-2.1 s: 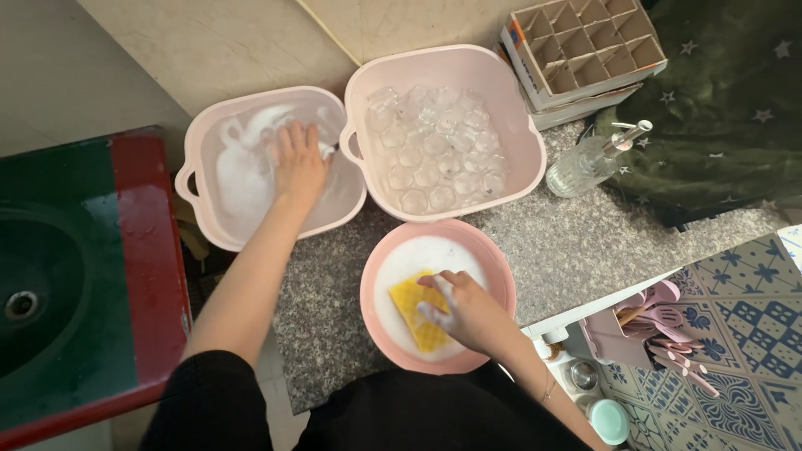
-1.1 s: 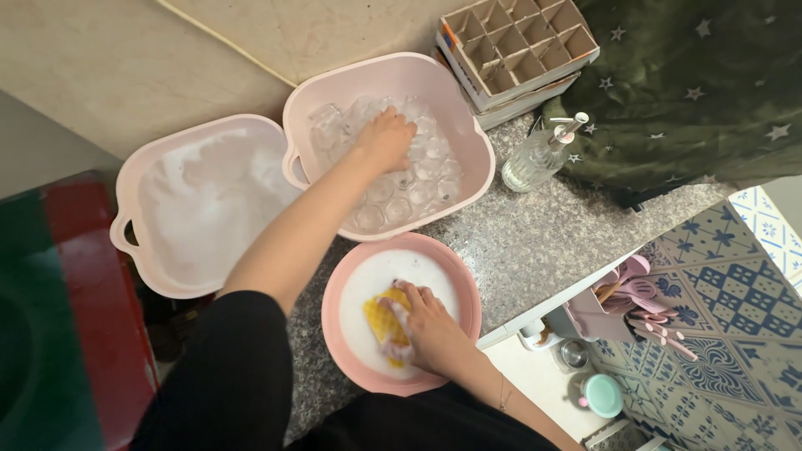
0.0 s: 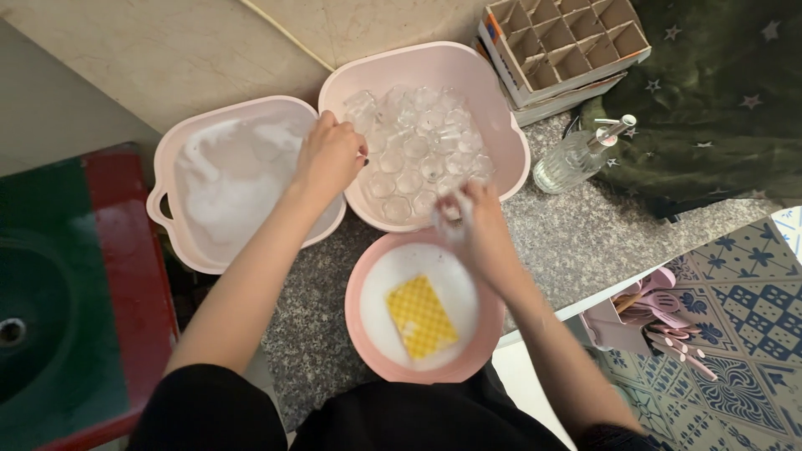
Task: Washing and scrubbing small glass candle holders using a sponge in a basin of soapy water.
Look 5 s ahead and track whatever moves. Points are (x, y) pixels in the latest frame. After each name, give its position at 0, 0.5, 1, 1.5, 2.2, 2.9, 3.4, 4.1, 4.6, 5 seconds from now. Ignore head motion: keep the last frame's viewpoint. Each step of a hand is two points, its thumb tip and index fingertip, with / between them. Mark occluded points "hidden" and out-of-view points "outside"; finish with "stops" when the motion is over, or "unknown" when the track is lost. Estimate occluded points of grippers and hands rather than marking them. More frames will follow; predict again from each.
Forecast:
yellow and green sponge: (421, 317) (421, 317) (421, 317) (421, 317) (416, 313) (441, 288) (449, 280) (448, 293) (428, 287) (444, 284)
small glass candle holder: hidden hidden (394, 160) (414, 156) (391, 256) (410, 275) (421, 283) (418, 289) (411, 289) (404, 289)
left hand: (360, 159)/(362, 154) (359, 159)/(358, 150) (355, 154)/(355, 146) (383, 168)/(367, 112) (370, 240)/(399, 242) (404, 257)/(403, 255) (406, 265)/(416, 265) (425, 284)/(416, 279) (403, 301)/(411, 267) (395, 279)/(384, 269)
right hand: (439, 216)/(441, 203) (404, 174)/(396, 173) (395, 170)/(394, 167) (407, 137)/(403, 144) (407, 360)/(390, 307) (414, 322)/(425, 273) (418, 302)/(417, 276) (427, 310)/(431, 290) (432, 306)/(441, 265) (434, 300)/(438, 279)

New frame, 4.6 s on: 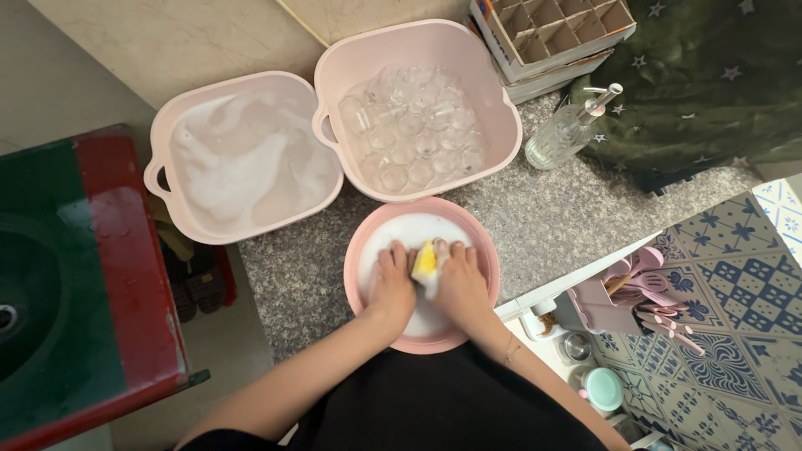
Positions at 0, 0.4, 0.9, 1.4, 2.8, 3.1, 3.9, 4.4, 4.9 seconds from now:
yellow and green sponge: (426, 263) (442, 257) (438, 254) (428, 266) (424, 281) (440, 238) (425, 257) (436, 239) (432, 227)
small glass candle holder: (409, 266) (402, 265) (403, 257) (406, 255) (403, 261) (411, 249) (399, 243) (409, 244) (405, 234)
left hand: (401, 278)/(408, 244) (393, 255)/(382, 246) (391, 238)/(399, 253) (398, 231)/(401, 255) (398, 249)/(393, 258) (402, 233)/(403, 235) (386, 217)/(390, 240) (395, 221)/(398, 233) (403, 208)/(398, 227)
right hand: (430, 281)/(438, 241) (433, 271)/(436, 252) (424, 272)/(425, 267) (434, 277)/(426, 257) (426, 276)/(419, 258) (420, 252)/(419, 254) (409, 269)/(406, 253) (419, 256)/(410, 245) (410, 238)/(408, 233)

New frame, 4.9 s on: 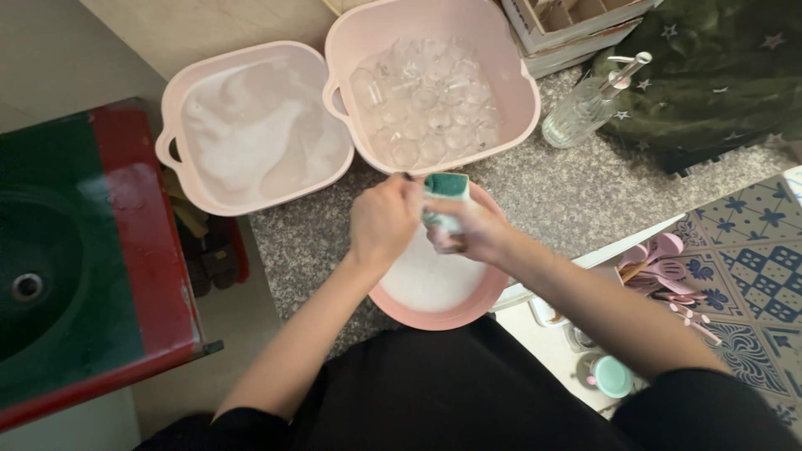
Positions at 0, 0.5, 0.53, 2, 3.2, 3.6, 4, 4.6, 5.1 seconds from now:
yellow and green sponge: (445, 197) (443, 197) (444, 196) (444, 204) (438, 192) (444, 195) (426, 195) (423, 204) (418, 195)
small glass candle holder: (417, 204) (415, 202) (416, 203) (427, 211) (418, 214) (418, 222) (409, 219) (414, 225) (410, 215)
left hand: (416, 177)/(410, 198) (407, 183)/(404, 196) (411, 184)/(407, 190) (425, 186)/(428, 193) (415, 199)/(416, 185) (405, 190)/(418, 203) (396, 179)/(410, 203) (404, 191)/(411, 210) (400, 185)/(411, 200)
right hand: (422, 209)/(420, 204) (426, 214)/(425, 214) (429, 211)/(428, 215) (456, 214)/(442, 189) (433, 227)/(426, 218) (451, 252)/(438, 177) (450, 233)/(425, 175) (421, 234)/(432, 207) (422, 223)/(423, 187)

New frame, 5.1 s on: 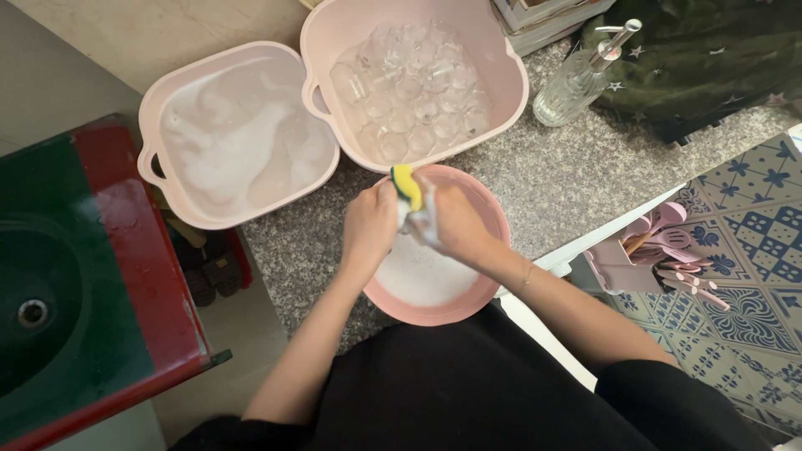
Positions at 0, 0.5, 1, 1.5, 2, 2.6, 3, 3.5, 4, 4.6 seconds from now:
yellow and green sponge: (406, 192) (413, 197) (425, 201) (414, 190) (425, 167) (442, 164) (426, 188) (452, 227) (446, 235) (425, 203)
small glass candle holder: (400, 213) (401, 211) (406, 199) (397, 203) (409, 208) (429, 208) (410, 202) (436, 218) (432, 212) (405, 193)
left hand: (386, 183)/(399, 197) (386, 181)/(397, 208) (382, 179)/(395, 180) (380, 169)/(407, 188) (401, 210)/(400, 169) (421, 199)/(414, 161) (391, 178)/(394, 136) (428, 199)/(439, 186) (430, 209)/(432, 195) (383, 173)/(392, 177)
right hand: (412, 219)/(410, 184) (412, 223)/(415, 179) (441, 214)/(409, 204) (428, 229)/(423, 168) (413, 193)/(432, 145) (430, 177)/(419, 170) (449, 174)/(418, 168) (431, 198)/(422, 202) (438, 210)/(430, 221) (421, 219)/(420, 193)

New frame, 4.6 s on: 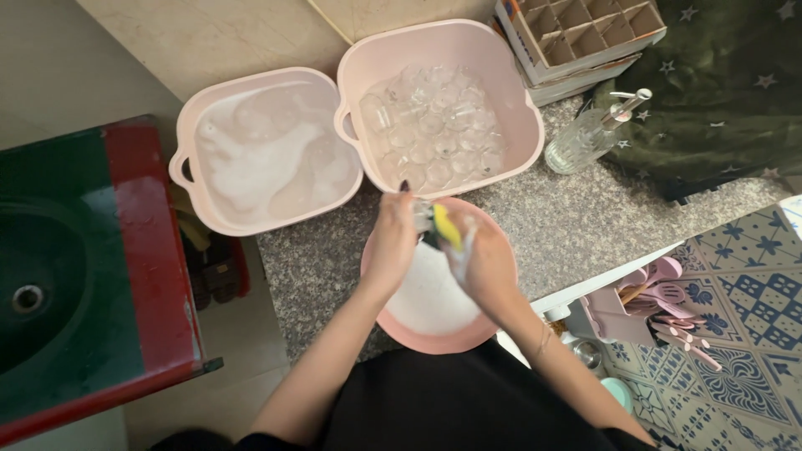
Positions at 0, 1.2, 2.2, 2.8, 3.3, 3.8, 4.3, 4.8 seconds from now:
yellow and green sponge: (442, 228) (438, 245) (441, 248) (453, 251) (442, 248) (442, 262) (502, 234) (510, 226)
glass soap dispenser bottle: (585, 139) (585, 139) (585, 139) (599, 134) (585, 142) (569, 169) (550, 205) (545, 207)
small glass candle holder: (422, 217) (258, 159) hidden hidden hidden hidden hidden hidden
left hand: (404, 196)/(411, 200) (296, 171)/(276, 152) (362, 136)/(361, 127) (447, 268)/(479, 243) (441, 254)/(432, 229) (430, 240)/(436, 240) (484, 210)/(490, 214) (491, 203)/(497, 204)
right hand: (437, 243)/(438, 218) (441, 271)/(435, 228) (455, 241)/(452, 234) (655, 88)/(658, 87) (625, 111)/(616, 109) (585, 153)/(581, 157) (563, 174)/(552, 188) (552, 182)/(542, 179)

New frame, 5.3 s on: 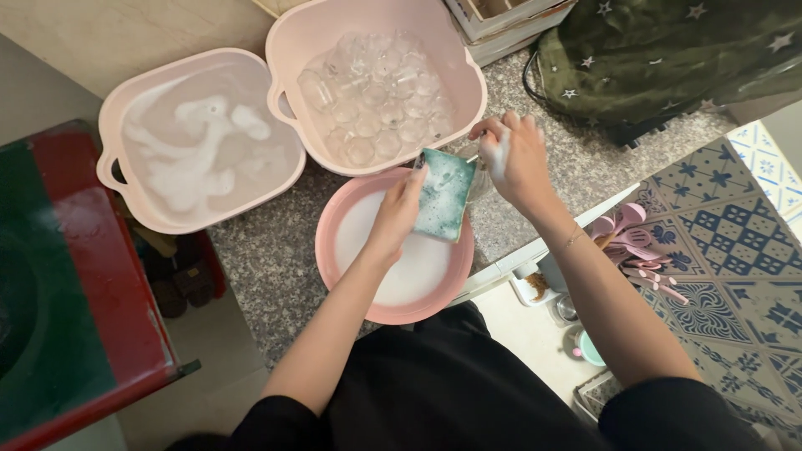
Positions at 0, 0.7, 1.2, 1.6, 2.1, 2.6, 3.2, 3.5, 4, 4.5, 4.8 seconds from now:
yellow and green sponge: (442, 194) (414, 232) (395, 236) (397, 225) (387, 225) (387, 237) (384, 238) (385, 242) (387, 236) (413, 201) (404, 203)
glass soap dispenser bottle: (482, 173) (477, 183) (530, 126) (526, 109) stops
small glass candle holder: hidden hidden hidden hidden hidden hidden (361, 142) (355, 110) (324, 72) (357, 157) (373, 194)
left hand: (421, 171)/(435, 175) (391, 209)/(405, 213) (369, 212)/(384, 214) (364, 213)/(368, 204) (351, 138)/(355, 123) (364, 146)/(364, 120) (369, 163)/(357, 138) (367, 126)/(348, 108) (338, 74)/(318, 64) (346, 140)/(359, 152) (376, 189)/(367, 189)
right hand: (488, 138)/(476, 138) (463, 195)/(475, 145) (549, 111)/(562, 88) (418, 220)/(422, 208) (398, 248)/(380, 208) (400, 243)/(377, 215) (382, 256)/(378, 211) (394, 274)/(375, 213) (392, 265)/(370, 216) (424, 208)/(419, 169) (410, 223)/(411, 205)

